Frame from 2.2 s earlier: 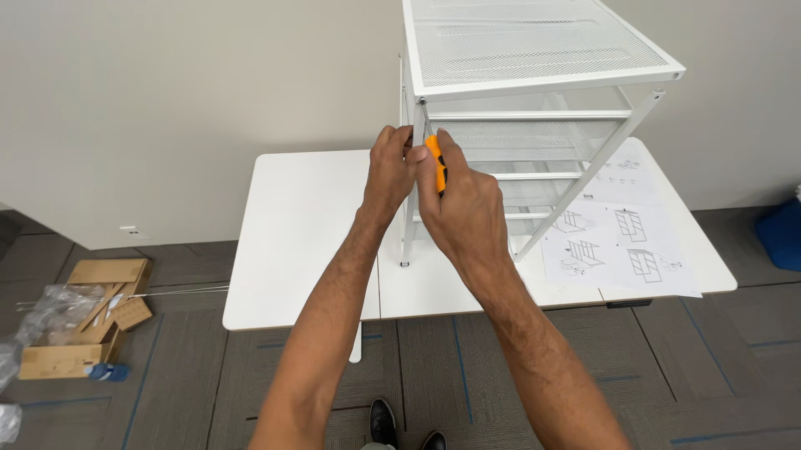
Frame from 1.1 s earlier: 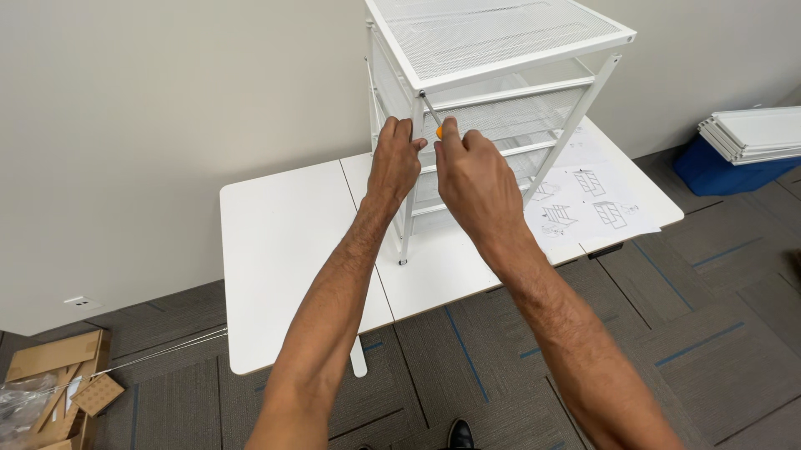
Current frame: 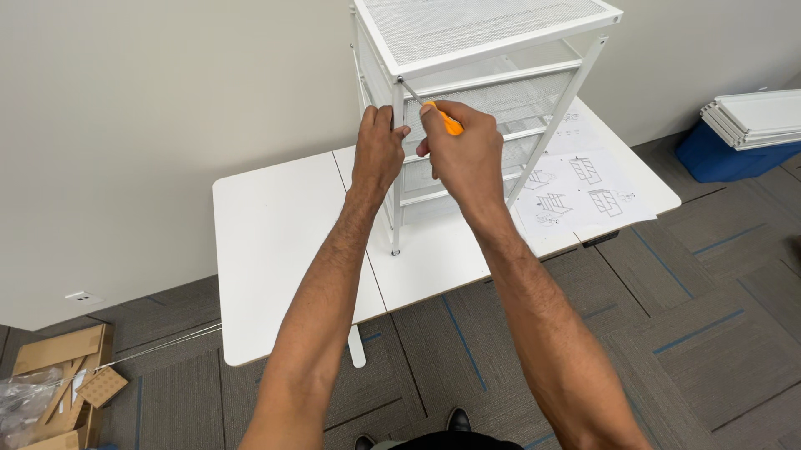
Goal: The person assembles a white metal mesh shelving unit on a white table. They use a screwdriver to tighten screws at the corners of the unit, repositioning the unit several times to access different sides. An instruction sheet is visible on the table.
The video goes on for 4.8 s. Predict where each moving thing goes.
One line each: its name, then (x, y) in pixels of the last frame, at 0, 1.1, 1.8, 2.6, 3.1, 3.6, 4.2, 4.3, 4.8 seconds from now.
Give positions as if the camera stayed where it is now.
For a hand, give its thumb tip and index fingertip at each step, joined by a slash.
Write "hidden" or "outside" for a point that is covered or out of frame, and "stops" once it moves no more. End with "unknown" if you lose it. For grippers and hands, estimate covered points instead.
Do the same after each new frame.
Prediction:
right hand: (425, 113)/(426, 104) (442, 113)/(435, 102) (438, 120)/(436, 111) (430, 133)/(427, 111) (434, 128)/(434, 110) (432, 130)/(429, 104) (439, 119)/(441, 91) (445, 116)/(452, 90) (438, 128)/(441, 106)

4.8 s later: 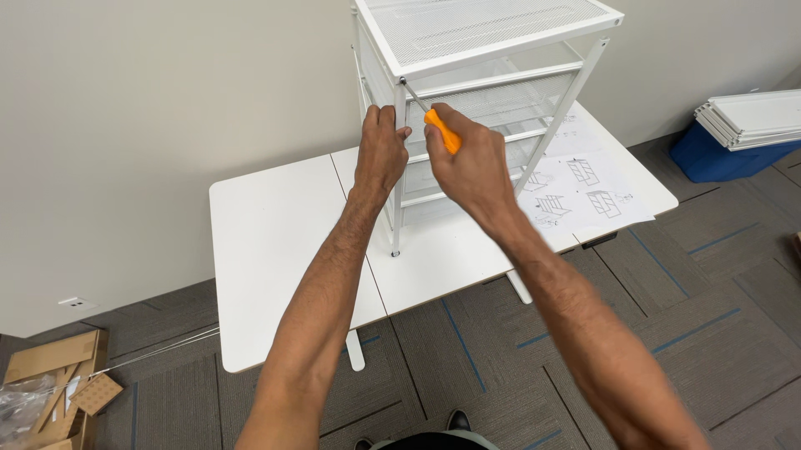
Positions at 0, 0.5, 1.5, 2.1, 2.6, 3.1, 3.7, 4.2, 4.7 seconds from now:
right hand: (435, 128)/(438, 106) (428, 141)/(425, 110) (457, 132)/(433, 113) (428, 126)/(437, 105) (436, 124)/(438, 106) (422, 140)/(429, 104) (434, 120)/(439, 110) (438, 140)/(429, 106) (442, 121)/(437, 104)

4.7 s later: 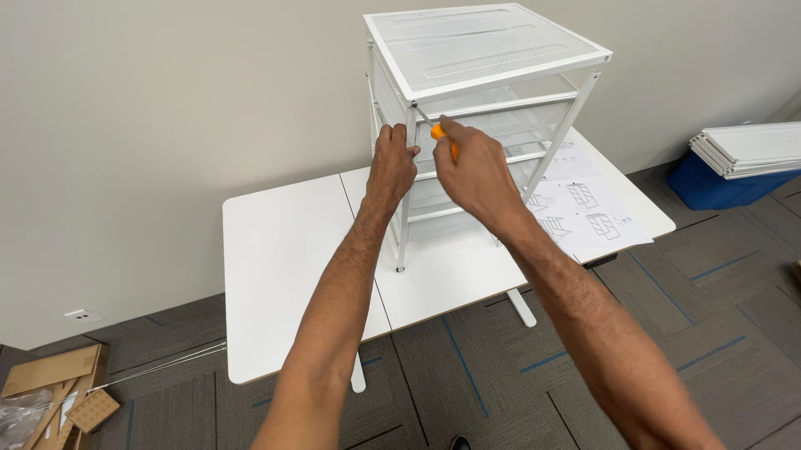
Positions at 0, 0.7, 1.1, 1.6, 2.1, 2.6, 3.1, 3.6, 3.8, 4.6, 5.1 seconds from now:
right hand: (449, 140)/(444, 125) (442, 141)/(446, 124) (453, 157)/(437, 134) (447, 142)/(455, 116) (440, 150)/(445, 127) (435, 160)/(438, 129) (437, 144)/(444, 132) (442, 149)/(445, 126) (457, 159)/(443, 133) (441, 141)/(448, 124) (439, 145)/(444, 127)

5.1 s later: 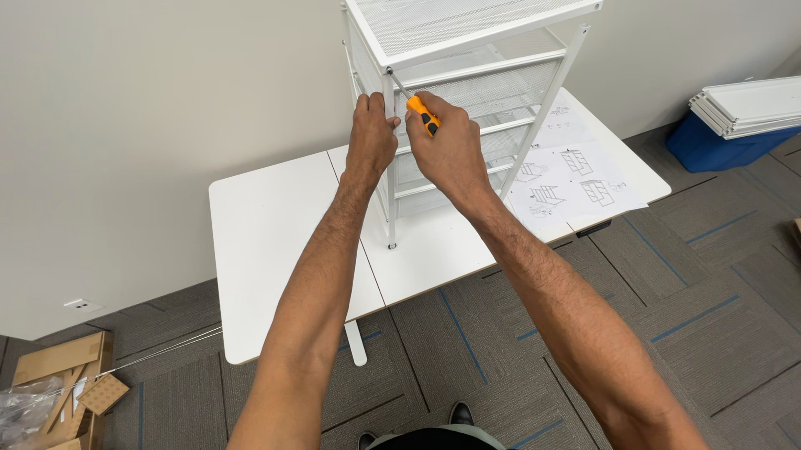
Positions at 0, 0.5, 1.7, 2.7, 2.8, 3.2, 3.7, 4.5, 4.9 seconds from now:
right hand: (415, 111)/(421, 92) (413, 110)/(417, 92) (413, 111)/(417, 95) (413, 107)/(416, 93) (413, 107)/(416, 91) (413, 107)/(418, 91) (413, 115)/(417, 97) (417, 119)/(433, 87) (413, 117)/(412, 109)

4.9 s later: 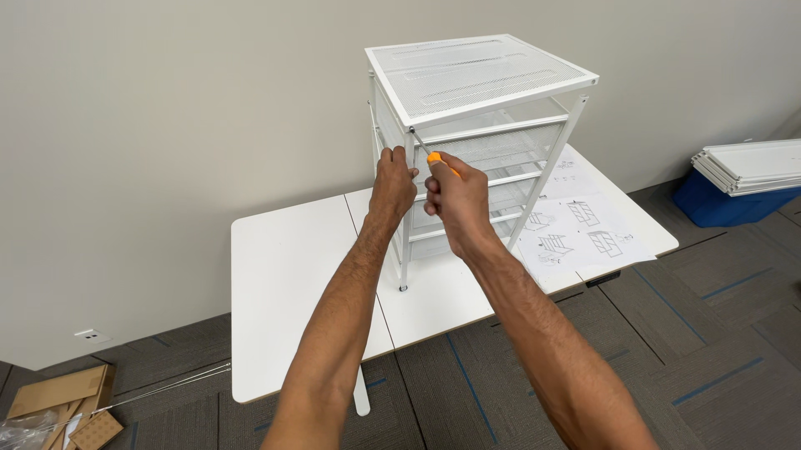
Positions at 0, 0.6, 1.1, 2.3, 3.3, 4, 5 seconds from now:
right hand: (432, 168)/(431, 160) (424, 183)/(427, 152) (440, 161)/(429, 164) (446, 161)/(435, 162) (442, 166)/(438, 149) stops

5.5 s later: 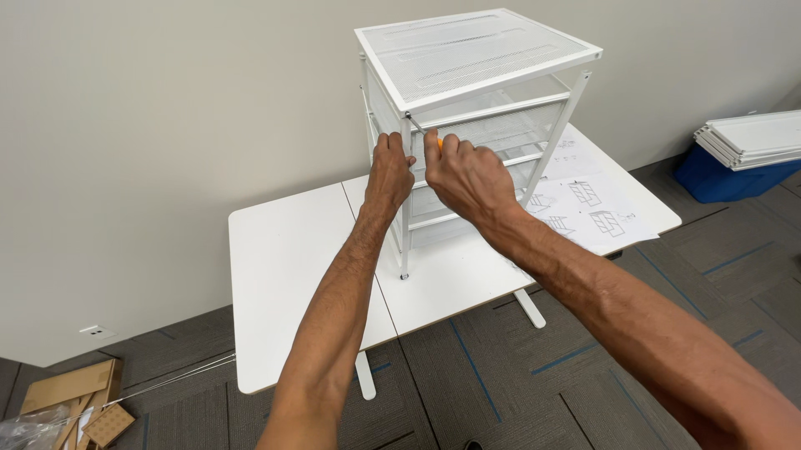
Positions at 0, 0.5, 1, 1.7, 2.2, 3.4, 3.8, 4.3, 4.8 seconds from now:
right hand: (447, 160)/(437, 134) (436, 152)/(432, 149) (447, 166)/(443, 141) (435, 142)/(426, 157) (448, 161)/(442, 135) (448, 155)/(458, 141) (435, 152)/(435, 149) (433, 149)/(427, 145) (453, 155)/(443, 139)

